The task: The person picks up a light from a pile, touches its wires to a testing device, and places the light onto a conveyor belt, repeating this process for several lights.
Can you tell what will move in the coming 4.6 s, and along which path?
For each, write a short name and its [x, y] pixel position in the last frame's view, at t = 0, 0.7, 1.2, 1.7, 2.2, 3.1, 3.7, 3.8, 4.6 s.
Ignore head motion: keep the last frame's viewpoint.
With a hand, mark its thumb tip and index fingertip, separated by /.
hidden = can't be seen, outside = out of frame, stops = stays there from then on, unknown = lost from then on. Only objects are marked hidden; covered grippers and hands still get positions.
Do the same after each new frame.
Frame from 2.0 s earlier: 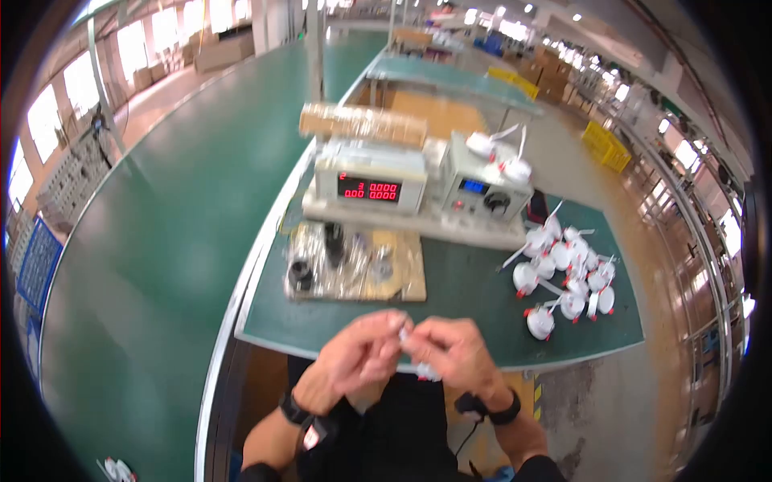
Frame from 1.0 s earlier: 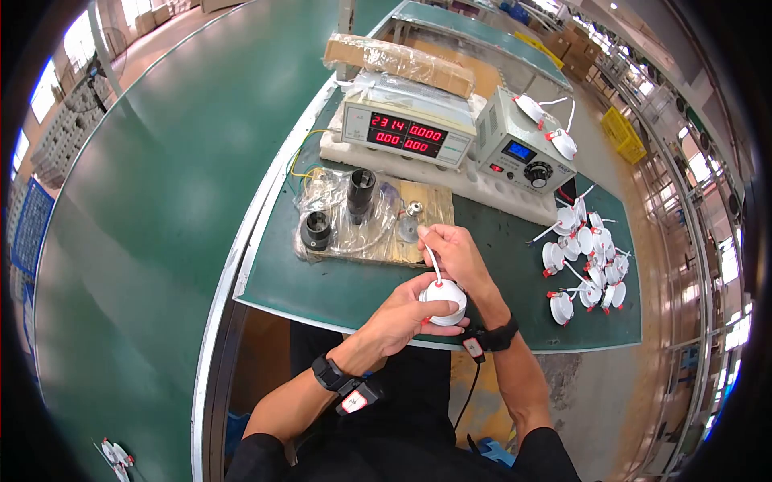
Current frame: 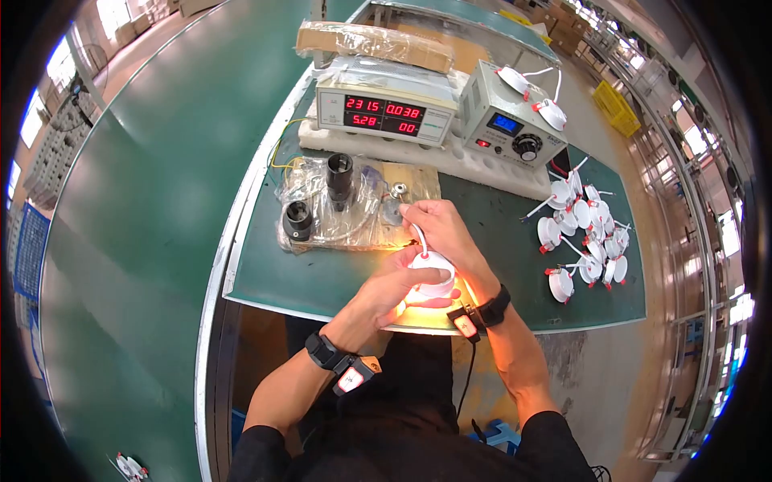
white round downlight with red clips: [431, 275] [434, 276] [433, 277] [434, 276] [274, 318] [144, 455] [144, 455] hidden hidden
white round downlight with red clips: [560, 284] [560, 284] [560, 284] [560, 284] [560, 284] [394, 310] [427, 359] [422, 359] [435, 355]
left hand: [448, 274]/[449, 259] [450, 272]/[449, 262] [448, 274]/[449, 261] [447, 272]/[450, 262] [234, 291]/[243, 284] [416, 344]/[414, 323] [382, 308]/[390, 296] [380, 302]/[397, 307] [392, 290]/[409, 294]
right hand: [403, 207]/[408, 230] [403, 207]/[407, 230] [405, 208]/[408, 230] [405, 208]/[408, 230] [514, 236]/[516, 233] [416, 370]/[431, 312] [418, 332]/[403, 329] [406, 343]/[396, 337] [437, 303]/[423, 320]

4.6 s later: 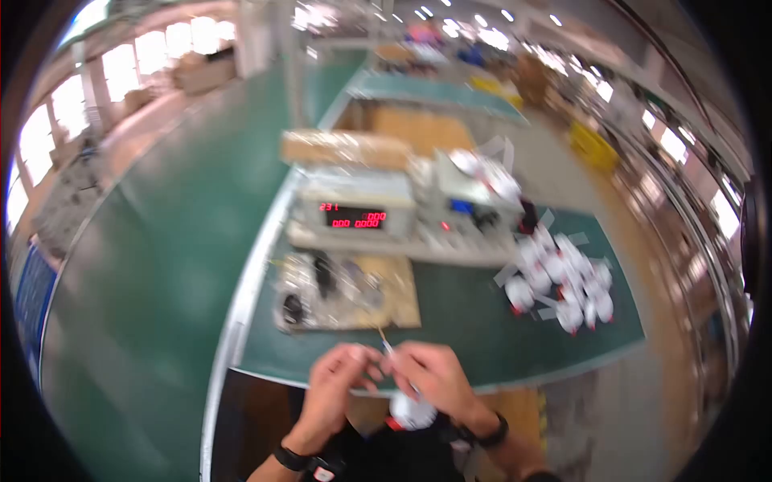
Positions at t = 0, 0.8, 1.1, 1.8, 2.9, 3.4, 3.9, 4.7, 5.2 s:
white round downlight with red clips: [413, 408] [410, 359] [407, 350] [401, 345] [395, 343] [173, 415] [136, 434] stops
white round downlight with red clips: [519, 293] [519, 293] [519, 293] [519, 293] [519, 293] [517, 288] [450, 328] [420, 407] [409, 424]
left hand: [360, 352]/[375, 355] [414, 354]/[415, 336] [407, 343]/[410, 329] [406, 341]/[411, 329] [406, 337]/[412, 330] [160, 398]/[162, 396] [227, 379]/[218, 358] [365, 334]/[390, 343] [354, 347]/[374, 354]
right hand: [395, 360]/[387, 375] [381, 295]/[382, 315] [376, 290]/[379, 310] [376, 291]/[379, 309] [376, 292]/[377, 311] [507, 290]/[521, 272] [475, 315]/[491, 304] [397, 373]/[391, 363] [383, 379]/[380, 394]

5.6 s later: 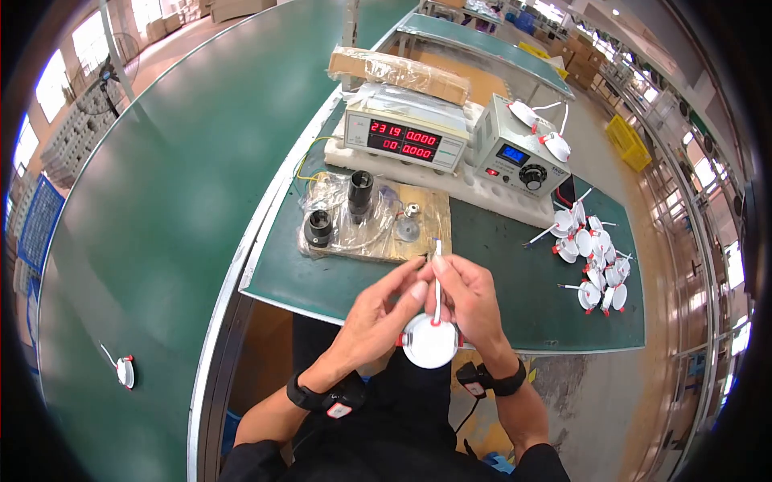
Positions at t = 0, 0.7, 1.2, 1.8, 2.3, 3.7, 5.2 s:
white round downlight with red clips: [429, 341] [433, 294] [431, 291] stops
left hand: [426, 290]/[429, 266] [441, 287]/[445, 275] [443, 287]/[448, 277] [446, 285]/[448, 279] [441, 291]/[447, 280] [444, 283]/[452, 275] [450, 281]/[453, 276]
right hand: [439, 262]/[421, 279] [416, 226]/[415, 248] [417, 227]/[417, 248] stops

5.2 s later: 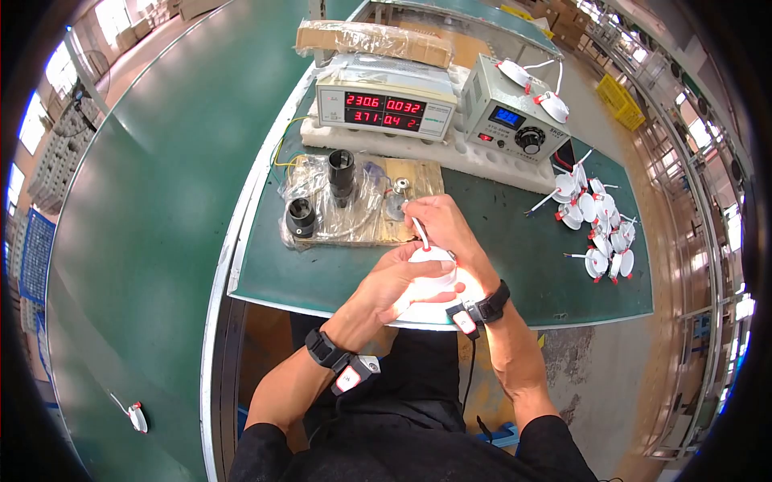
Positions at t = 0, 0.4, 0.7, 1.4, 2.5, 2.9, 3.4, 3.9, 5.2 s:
left hand: [449, 265]/[452, 258] [447, 265]/[452, 255] [445, 268]/[449, 257] [446, 268]/[449, 258] [445, 268]/[449, 259] [444, 270]/[449, 258] [443, 260]/[452, 259] [429, 245]/[450, 259] [435, 258]/[448, 254]

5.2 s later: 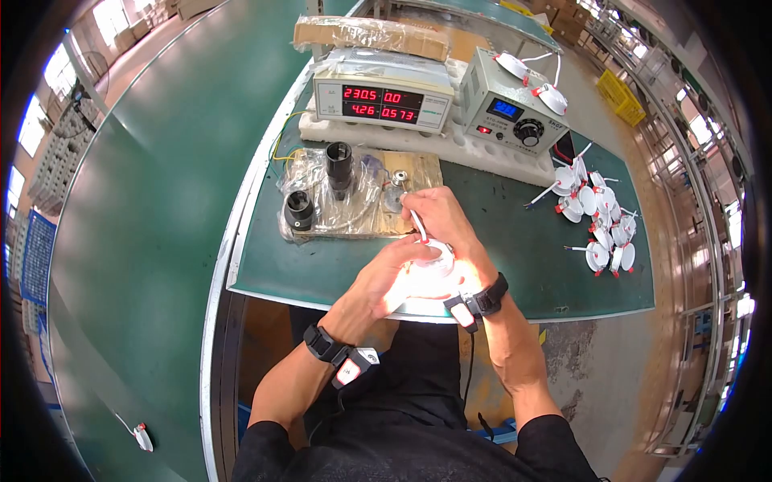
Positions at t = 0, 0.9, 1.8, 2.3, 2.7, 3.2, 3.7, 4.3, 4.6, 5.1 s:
white round downlight with red clips: [429, 261] [430, 262] [429, 262] [429, 260] [206, 323] [148, 434] stops
white round downlight with red clips: [597, 257] [597, 257] [597, 257] [597, 257] [597, 257] [575, 273] [555, 288] [557, 282] [553, 289] [463, 304]
left hand: [434, 249]/[446, 245] [442, 259]/[448, 249] [444, 260]/[447, 247] [435, 241]/[440, 246] [191, 301]/[194, 286] [156, 354]/[144, 335] [347, 310]/[345, 284] [417, 327]/[417, 314] [456, 334]/[457, 320] [400, 316]/[418, 313]
right hand: [408, 202]/[409, 221] [407, 200]/[409, 220] [406, 202]/[408, 221] [404, 201]/[407, 220] [546, 221]/[550, 214] [563, 249]/[560, 251] [540, 300]/[550, 302] [552, 314]/[549, 297] [526, 312]/[545, 308] [426, 321]/[435, 318]

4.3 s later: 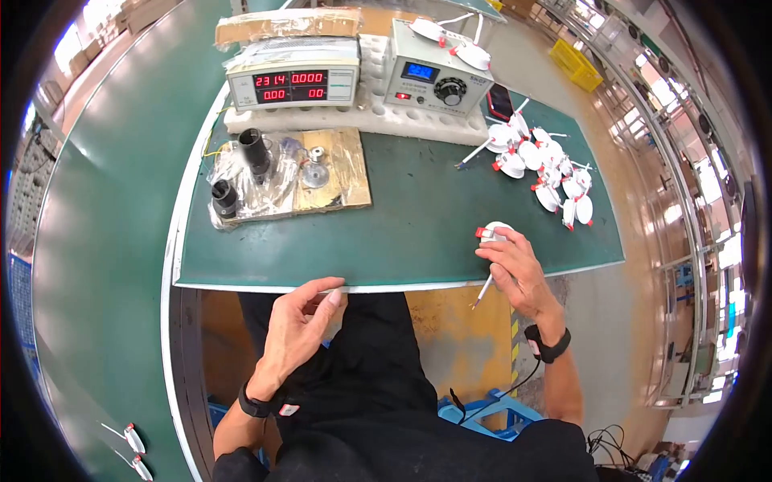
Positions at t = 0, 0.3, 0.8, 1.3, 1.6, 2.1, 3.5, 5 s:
white round downlight with red clips: [497, 239] [491, 245] [372, 266] [340, 339] [338, 329] [342, 325] [356, 236] [360, 230]
left hand: [338, 295]/[340, 283] [376, 299]/[380, 285] [296, 279]/[318, 276] [265, 291]/[302, 303] [275, 303]/[309, 297] [283, 285]/[292, 264] [353, 230]/[358, 211] [367, 222]/[370, 206]
right hand: [491, 271]/[485, 254] [458, 270]/[479, 264] [330, 284]/[339, 280] [311, 323]/[324, 333] [308, 318]/[320, 328] [311, 290]/[322, 305] [316, 172]/[321, 192] [325, 173]/[330, 191]

